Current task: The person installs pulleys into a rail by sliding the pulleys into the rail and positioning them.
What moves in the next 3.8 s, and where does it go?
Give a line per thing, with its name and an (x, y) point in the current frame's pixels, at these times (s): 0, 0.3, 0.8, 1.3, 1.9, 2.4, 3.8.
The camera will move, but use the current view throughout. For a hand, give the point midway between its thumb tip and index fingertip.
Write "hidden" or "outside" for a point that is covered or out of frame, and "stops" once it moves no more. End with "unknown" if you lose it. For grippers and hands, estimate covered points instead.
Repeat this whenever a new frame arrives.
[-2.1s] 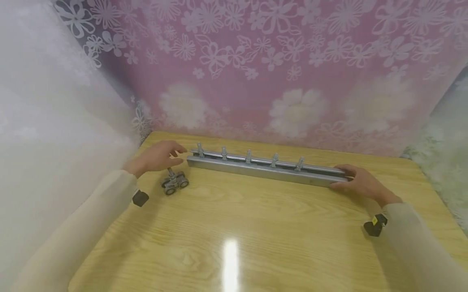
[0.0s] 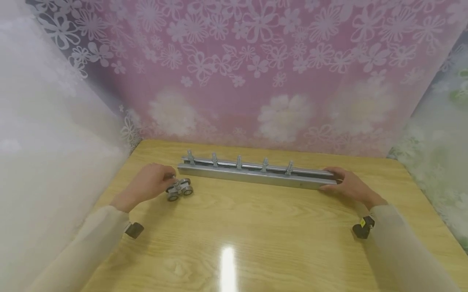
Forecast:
four-wheeled metal pulley: (179, 189) (203, 189) (252, 197) (282, 201) (290, 207) stops
left hand: (183, 179) (208, 180) (258, 189) (288, 193) (298, 199) (299, 185) (195, 152)
right hand: (327, 177) (328, 177) (327, 177) (326, 177) (325, 179) (324, 179) (302, 143)

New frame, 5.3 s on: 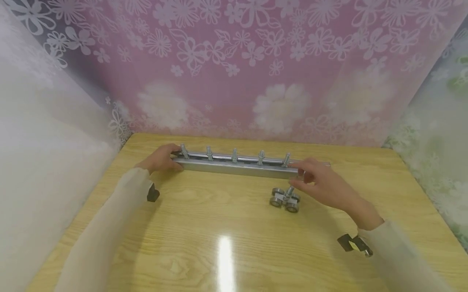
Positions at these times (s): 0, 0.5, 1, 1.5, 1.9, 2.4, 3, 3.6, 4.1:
four-wheeled metal pulley: (285, 200) (285, 200) (285, 200) (285, 200) (296, 194) (341, 173) (353, 174) (342, 175) (340, 176)
right hand: (293, 175) (292, 190) (292, 193) (292, 193) (306, 185) (354, 162) (366, 164) (351, 163) (348, 164)

